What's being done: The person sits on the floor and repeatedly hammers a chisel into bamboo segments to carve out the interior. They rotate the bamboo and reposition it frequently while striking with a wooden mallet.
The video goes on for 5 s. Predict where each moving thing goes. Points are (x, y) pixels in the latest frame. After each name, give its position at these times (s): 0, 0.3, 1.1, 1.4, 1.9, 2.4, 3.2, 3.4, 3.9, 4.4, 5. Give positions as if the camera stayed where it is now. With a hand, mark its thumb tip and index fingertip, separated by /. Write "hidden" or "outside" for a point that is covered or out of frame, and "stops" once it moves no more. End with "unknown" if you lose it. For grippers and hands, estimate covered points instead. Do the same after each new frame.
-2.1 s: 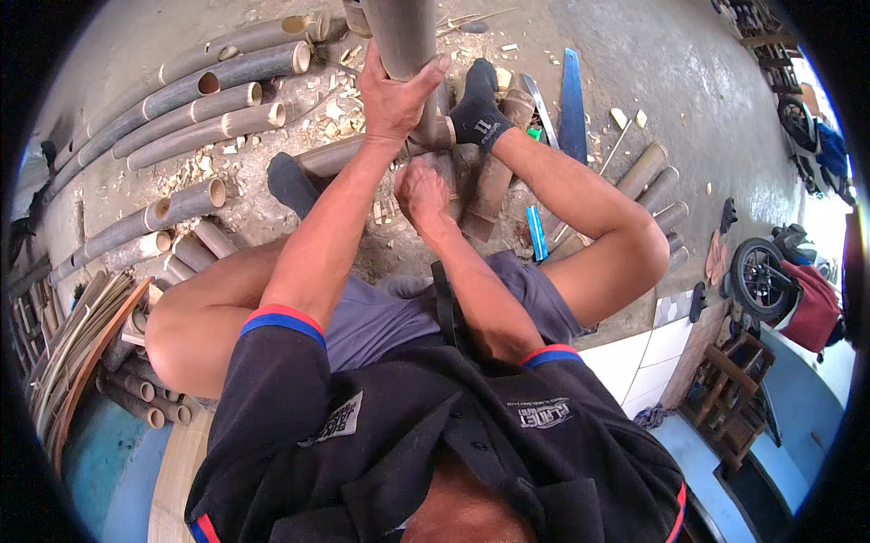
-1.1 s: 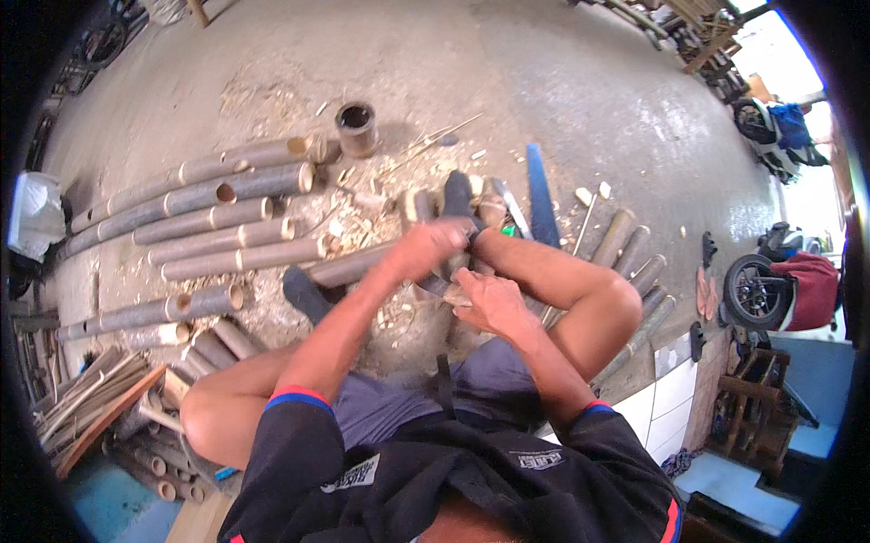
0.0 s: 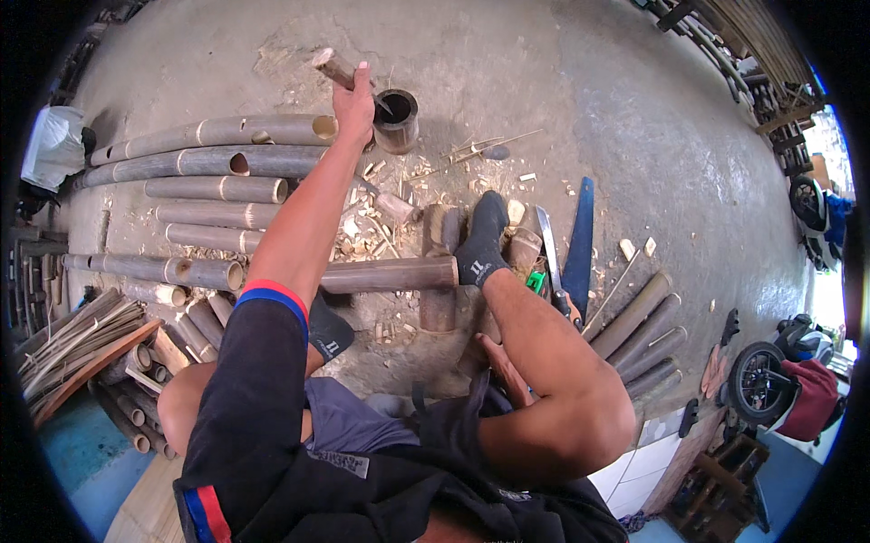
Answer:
wooden-handled chisel: (351, 81) (364, 81) (490, 280) (485, 273) (484, 270) (483, 267) (479, 274) (470, 273) (484, 279) (490, 259) (361, 90)
frayed bamboo mallet: (500, 310) (502, 312) (684, 482) (596, 423) (603, 394) (681, 423) (685, 408) (512, 365) (681, 418) (586, 374) (544, 300)
left hand: (366, 63)/(363, 70) (376, 72)/(365, 75) (515, 294)/(507, 266) (516, 288)/(502, 260) (515, 284)/(498, 258) (509, 278)/(493, 257) (498, 281)/(486, 265) (496, 283)/(483, 267) (511, 286)/(496, 273) (506, 256)/(489, 244) (374, 74)/(359, 76)
right hand: (536, 356)/(558, 338) (538, 356)/(570, 336) (678, 453)/(695, 406) (584, 421)/(596, 383) (588, 401)/(618, 372) (667, 366)/(682, 349) (649, 355)/(666, 330) (528, 374)/(547, 341) (682, 388)/(670, 361) (584, 379)/(596, 352) (529, 354)/(558, 320)

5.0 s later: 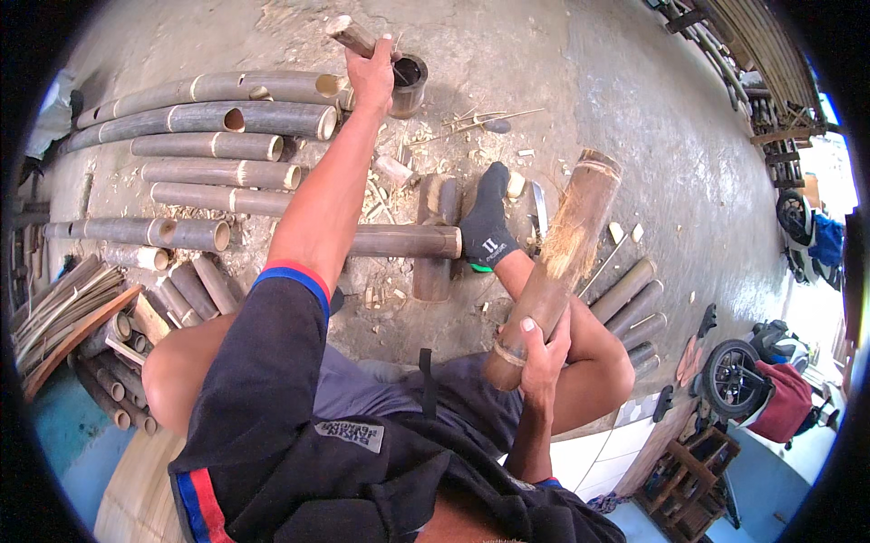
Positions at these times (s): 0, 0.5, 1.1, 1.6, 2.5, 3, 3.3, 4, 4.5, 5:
wooden-handled chisel: (374, 52) (350, 114) (368, 225) (371, 229) (378, 231) (382, 232) (381, 228) (387, 229) (397, 232) (492, 220)
frayed bamboo mallet: (559, 265) (548, 237) (491, 253) (470, 236) (327, 238) (346, 225) (218, 140) (314, 181) (373, 203) (663, 267)
left hand: (390, 37)/(373, 38) (360, 98)/(361, 102) (375, 204)/(376, 209) (383, 210)/(384, 217) (389, 214)/(394, 221) (394, 216)/(396, 222) (399, 219)/(398, 221) (403, 224)/(406, 222) (410, 225)/(410, 218) (524, 218)/(517, 209)
right hand: (528, 322)/(554, 292) (515, 308)/(550, 266) (477, 331)/(512, 274) (467, 324)/(505, 256) (365, 254)/(336, 187) (411, 251)/(365, 188) (238, 204)/(199, 93) (390, 206)/(337, 152) (457, 260)/(428, 185) (585, 329)/(635, 298)

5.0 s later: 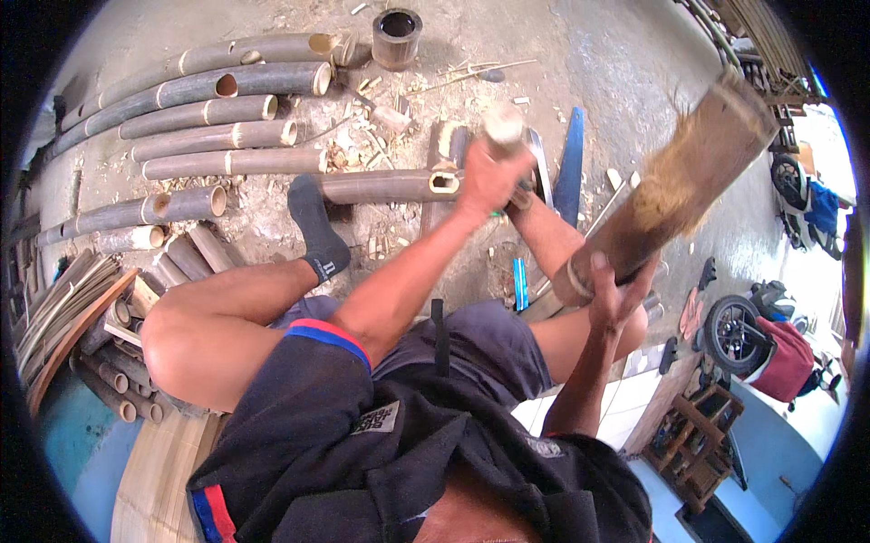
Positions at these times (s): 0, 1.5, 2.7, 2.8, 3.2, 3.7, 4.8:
wooden-handled chisel: (498, 155) (500, 197) (487, 195) (487, 193) (485, 192) (403, 128) (388, 185)
frayed bamboo mallet: (669, 193) (596, 251) (540, 241) (564, 239) (613, 253) (553, 231) (337, 136)
left hand: (529, 150)/(521, 144) (521, 211)/(519, 188) (512, 210)/(506, 191) (507, 212)/(499, 194) (507, 205)/(500, 188) (427, 120)/(411, 114) (398, 166)/(398, 168)
right hand: (599, 255)/(644, 226) (540, 311)/(567, 282) (519, 270)/(549, 252) (542, 269)/(578, 250) (571, 279)/(578, 261) (539, 258)/(560, 232) (408, 181)/(370, 104)

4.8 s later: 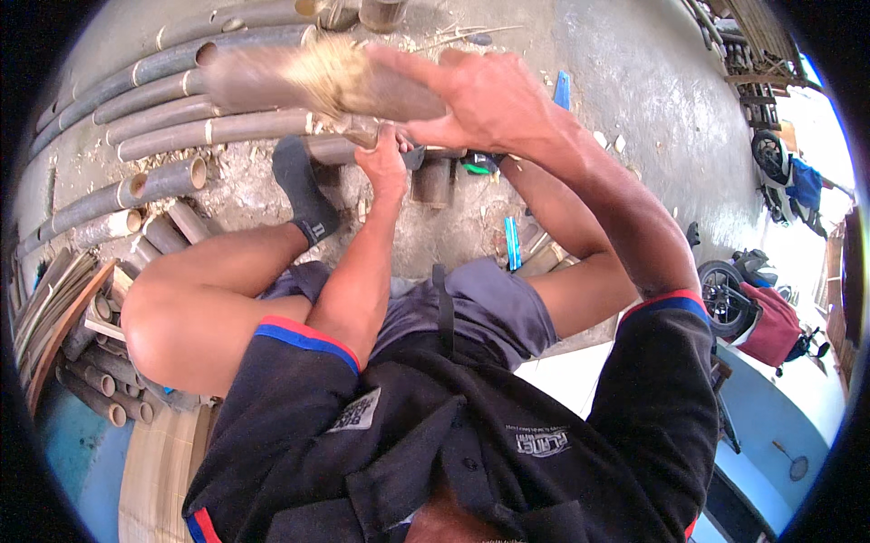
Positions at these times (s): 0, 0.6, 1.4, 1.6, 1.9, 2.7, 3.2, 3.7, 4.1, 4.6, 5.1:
wooden-handled chisel: (382, 145) (400, 155) (494, 155) (489, 156) (490, 159) (461, 125) (370, 145) (389, 152) (368, 108) (476, 147) (457, 200)
frayed bamboo mallet: (343, 81) (388, 104) (581, 188) (599, 183) (601, 189) (572, 190) (502, 75) (454, 75) (553, 125) (562, 133) (562, 133)
left hand: (392, 125)/(392, 128) (417, 131)/(404, 124) (518, 167)/(503, 146) (511, 168)/(498, 149) (510, 171)/(498, 153) (483, 125)/(469, 113) (373, 125)/(375, 131) (389, 134)/(391, 137) (362, 95)/(363, 91) (508, 169)/(501, 102) (405, 164)/(404, 125)
right hand: (416, 128)/(379, 50) (452, 138)/(428, 68) (558, 228)/(588, 206) (579, 216)/(598, 194) (571, 220)/(583, 198) (572, 198)/(564, 190) (495, 137)/(535, 69) (501, 130)/(496, 71) (552, 155)/(573, 130) (501, 103)/(474, 95) (449, 183)/(447, 175)

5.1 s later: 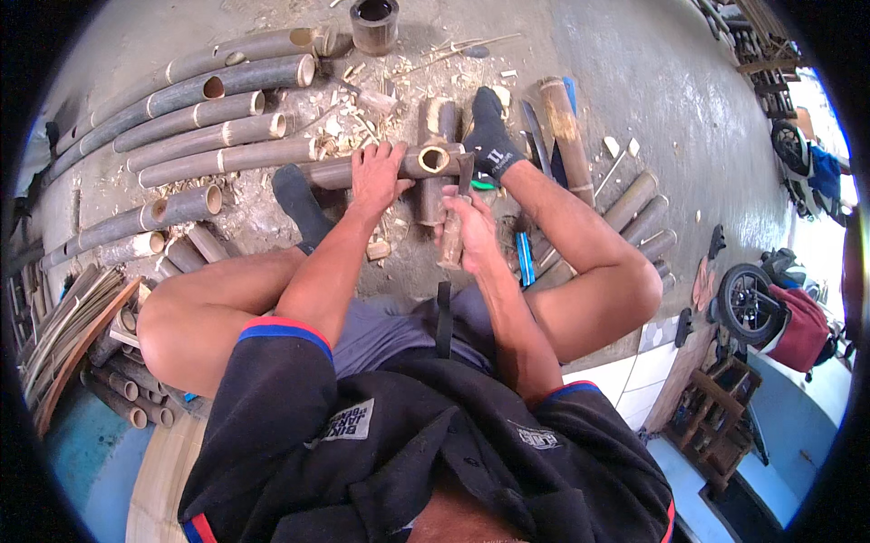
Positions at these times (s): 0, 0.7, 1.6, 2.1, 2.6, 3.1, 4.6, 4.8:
wooden-handled chisel: (455, 217) (434, 216) (454, 211) (437, 208) (428, 217) (481, 191) (486, 98) (422, 100)
left hand: (409, 184)/(404, 145) (447, 182)/(419, 157) (439, 189)/(413, 156) (426, 186)/(418, 148) (436, 178)/(417, 154) (444, 170)/(413, 159) (483, 72)/(478, 113) (401, 79)/(433, 91)
right hand: (446, 201)/(446, 193) (420, 204)/(426, 205) (447, 215)/(453, 209) (425, 210)/(432, 213) (418, 193)/(420, 204) (457, 199)/(472, 201) (507, 80)/(499, 82) (400, 63)/(409, 62)

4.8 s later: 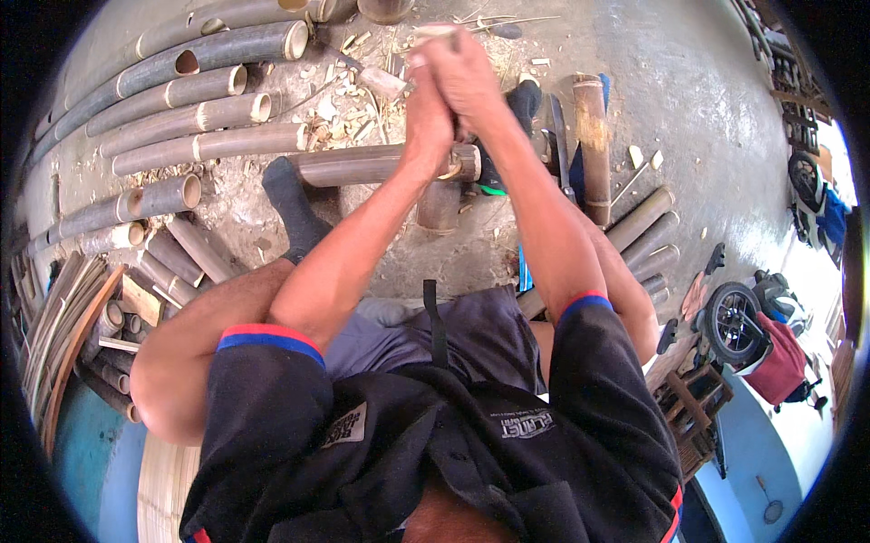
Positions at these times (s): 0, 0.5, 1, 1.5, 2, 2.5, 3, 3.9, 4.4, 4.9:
wooden-handled chisel: (440, 92) (468, 108) (467, 110) (467, 108) (434, 109) (503, 145) (408, 128) (498, 135) (468, 115) (421, 118)
left hand: (418, 64)/(455, 80) (468, 82)/(481, 135) (465, 80)/(452, 130) (460, 89)/(450, 114) (412, 90)/(451, 114) (512, 121)/(485, 169) (404, 126)/(420, 123) (506, 121)/(490, 141) (474, 89)/(463, 116) (403, 102)/(445, 120)
right hand: (418, 46)/(429, 40) (463, 60)/(466, 63) (466, 55)/(474, 52) (466, 56)/(465, 57) (393, 70)/(412, 68) (528, 102)/(537, 108) (371, 96)/(388, 74) (508, 83)/(511, 77) (477, 58)/(472, 63) (367, 87)/(382, 82)

